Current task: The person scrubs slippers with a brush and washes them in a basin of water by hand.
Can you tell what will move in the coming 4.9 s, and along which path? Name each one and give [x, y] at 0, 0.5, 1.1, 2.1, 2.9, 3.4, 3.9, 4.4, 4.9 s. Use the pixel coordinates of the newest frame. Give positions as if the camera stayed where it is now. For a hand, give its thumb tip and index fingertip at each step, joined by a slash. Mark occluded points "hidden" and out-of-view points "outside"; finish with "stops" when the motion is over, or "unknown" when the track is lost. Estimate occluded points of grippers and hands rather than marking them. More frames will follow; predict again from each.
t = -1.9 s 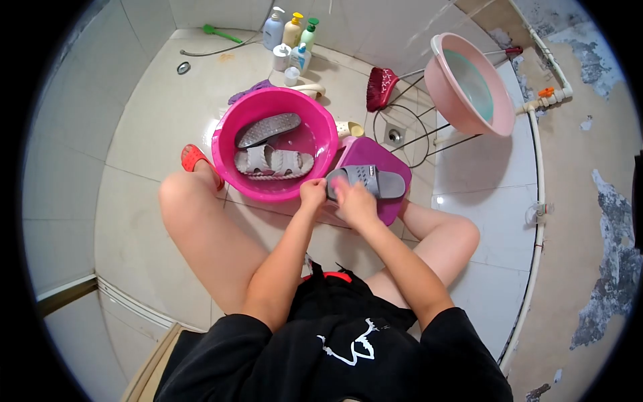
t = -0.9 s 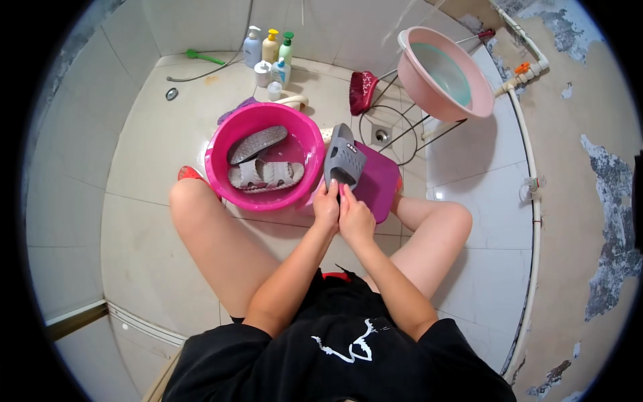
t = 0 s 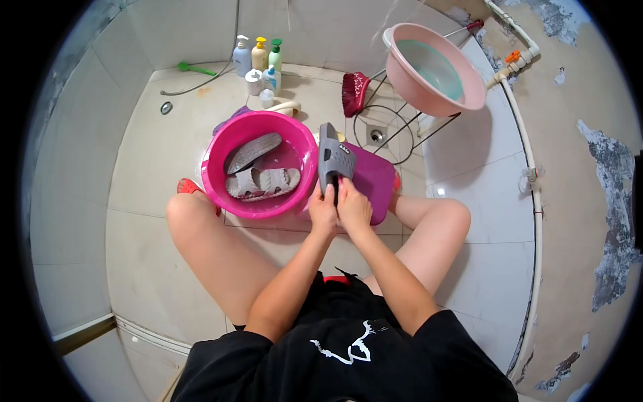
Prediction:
gray slide slipper: [335, 161] [336, 163] [348, 171] [336, 175] [329, 176] [328, 173] [332, 181] [334, 178] [332, 172]
pink scrub brush: [341, 182] [341, 189] [342, 193] [355, 147] [356, 141] [328, 158] [348, 157] [356, 163] [309, 199]
left hand: [329, 184]/[332, 178] [332, 188]/[333, 183] [322, 194]/[328, 191] [316, 191]/[328, 198] [306, 183]/[308, 184] [310, 179]/[303, 179] [309, 185]/[305, 185] [309, 183]/[315, 187] [301, 191]/[318, 188]
right hand: [340, 185]/[342, 184] [343, 193]/[344, 187] [347, 206]/[347, 187] [351, 156]/[355, 142] [355, 143]/[360, 135] [329, 168]/[331, 152] [349, 163]/[351, 151] [351, 172]/[357, 160] [313, 208]/[313, 198]

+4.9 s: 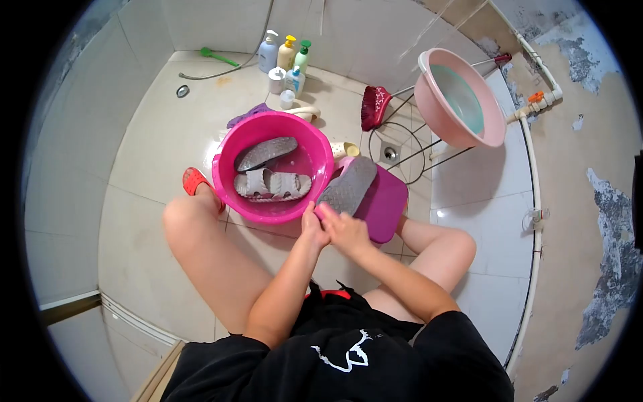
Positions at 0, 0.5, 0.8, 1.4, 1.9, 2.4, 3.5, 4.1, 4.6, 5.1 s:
gray slide slipper: [348, 187] [349, 188] [348, 188] [348, 190] [363, 193] [362, 197] stops
pink scrub brush: [323, 212] [332, 194] [330, 199] [349, 197] [362, 197] [343, 199] [383, 183] [369, 205] [371, 192] [331, 213]
left hand: [314, 202]/[331, 201] [318, 202]/[334, 197] [316, 202]/[334, 198] [316, 198]/[332, 198] [335, 196]/[345, 199] [326, 202]/[334, 206] [333, 200]/[337, 204] [331, 195]/[342, 200] [327, 197]/[345, 200] [314, 198]/[338, 201]
right hand: [326, 222]/[327, 212] [332, 201]/[332, 192] [332, 208]/[332, 195] [348, 205]/[351, 192] [364, 208]/[367, 189] [344, 211]/[346, 192] [381, 189]/[388, 177] [369, 213]/[376, 198] [368, 199]/[374, 185] [333, 226]/[332, 206]

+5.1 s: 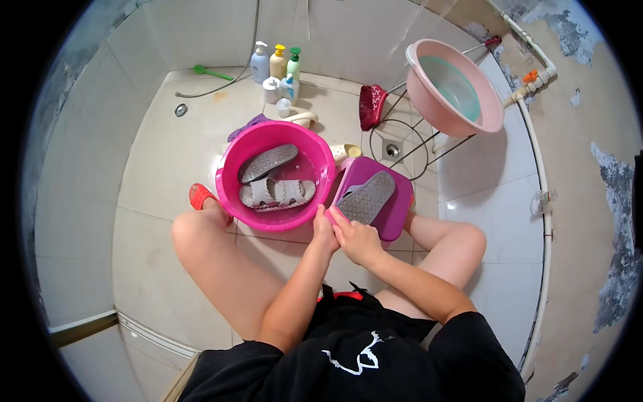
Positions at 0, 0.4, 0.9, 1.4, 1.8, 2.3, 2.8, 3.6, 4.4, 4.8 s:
gray slide slipper: [365, 199] [364, 200] [294, 171] [285, 184] [285, 185] [292, 183] [288, 182] [282, 184] [285, 184] [273, 169]
pink scrub brush: [334, 216] [346, 215] [353, 173] [335, 170] stops
left hand: [317, 202]/[341, 203] [324, 198]/[348, 200] [284, 170]/[278, 171] [290, 185]/[284, 167] [283, 187]/[281, 166] [280, 176]/[279, 167] [282, 167]/[277, 159] [278, 167]/[263, 171] [286, 164]/[273, 156] [261, 158]/[262, 151]
right hand: [337, 229]/[334, 209] [351, 227]/[352, 209] [352, 182]/[357, 165] [335, 181]/[338, 163] stops

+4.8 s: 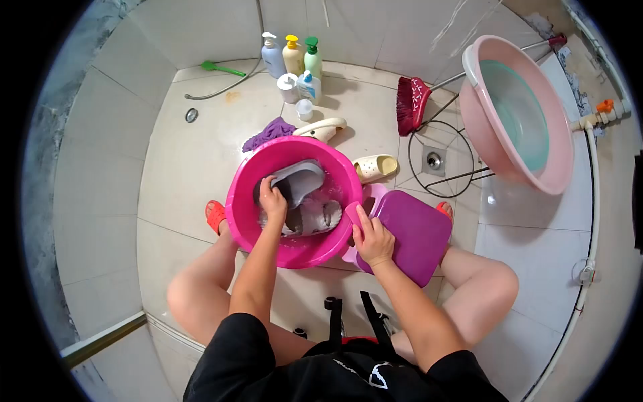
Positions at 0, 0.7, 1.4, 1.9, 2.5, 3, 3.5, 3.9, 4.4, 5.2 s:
gray slide slipper: [294, 183] [386, 128] [364, 128] stops
gray slide slipper: [292, 217] [292, 217] [294, 177] [293, 175] [299, 197] [387, 283] [369, 271] stops
pink scrub brush: [355, 214] [356, 214] [355, 215] [353, 214] [355, 216] [406, 240] [406, 233] [405, 236] [400, 236] [397, 253]
left hand: [274, 186]/[275, 177] [364, 125]/[365, 111] [295, 201]/[280, 175] [288, 198]/[273, 172] [296, 215]/[267, 178] [381, 291]/[353, 255] [351, 274]/[341, 262] [355, 278]/[343, 266] [349, 277]/[338, 263] [345, 273]/[335, 259]
right hand: [355, 227]/[358, 207] [355, 226]/[359, 207] [356, 228]/[358, 207] [356, 226]/[358, 206] [355, 228]/[361, 208] [399, 253]/[406, 231] [400, 242]/[408, 226] [400, 246]/[409, 226] [398, 248]/[404, 229] [388, 265]/[400, 246]

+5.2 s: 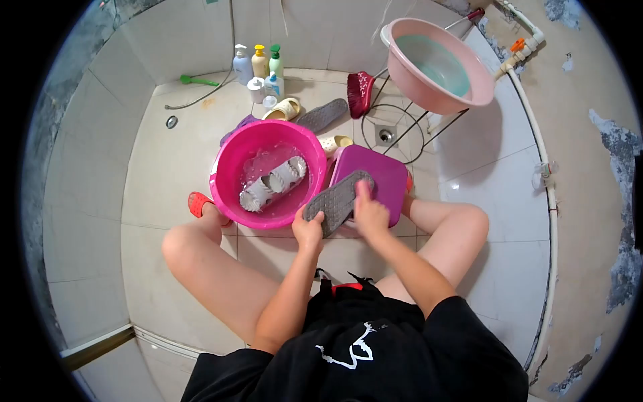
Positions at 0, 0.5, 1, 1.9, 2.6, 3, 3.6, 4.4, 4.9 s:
gray slide slipper: [338, 202] [343, 194] [338, 197] [338, 198] [338, 197] [339, 196] [350, 186] [352, 187] [355, 183]
pink scrub brush: [362, 189] [333, 194] [335, 187] [321, 187] [338, 199] [329, 214] [354, 179] [352, 174] [327, 190]
left hand: [320, 213]/[310, 204] [320, 203]/[312, 196] [282, 196]/[310, 187] [277, 201]/[309, 191] [292, 193]/[309, 189] [298, 202]/[304, 194] [317, 192]/[335, 187] [319, 191]/[326, 182] [336, 201]/[329, 185]
right hand: [356, 201]/[363, 183] [338, 207]/[336, 186] [333, 198]/[335, 177] [322, 198]/[321, 180] [337, 215]/[334, 195] [332, 229]/[328, 207] [353, 190]/[355, 172] [351, 183]/[350, 174] [332, 202]/[323, 189]

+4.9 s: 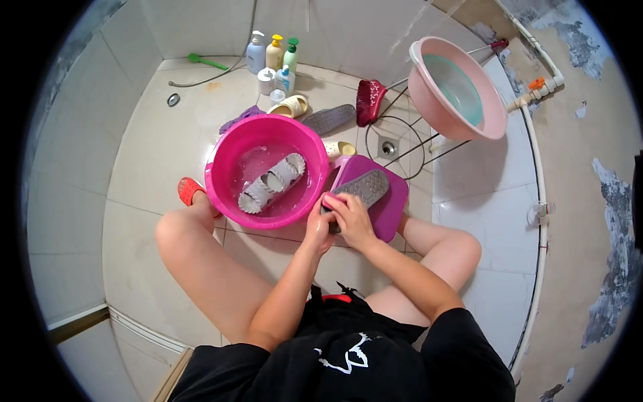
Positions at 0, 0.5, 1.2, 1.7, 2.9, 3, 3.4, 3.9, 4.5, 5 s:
pink scrub brush: [331, 200] [369, 180] [361, 195] [335, 201] [362, 210] [349, 218] [337, 220] [388, 177] [375, 191] [375, 181]
left hand: [336, 212]/[331, 194] [338, 222]/[330, 193] [330, 211]/[327, 198] [298, 198]/[326, 190] [319, 206]/[328, 197] [316, 206]/[326, 198] [316, 207]/[326, 201] [327, 213]/[327, 202] [355, 233]/[356, 192] [360, 230]/[353, 192]
right hand: [334, 213]/[327, 199] [367, 184]/[366, 176] [361, 206]/[360, 191] [333, 212]/[334, 195] [362, 219]/[362, 205] [349, 229]/[346, 214] [332, 234]/[328, 218] [380, 183]/[385, 170] [370, 199]/[379, 184] [369, 189]/[377, 174]

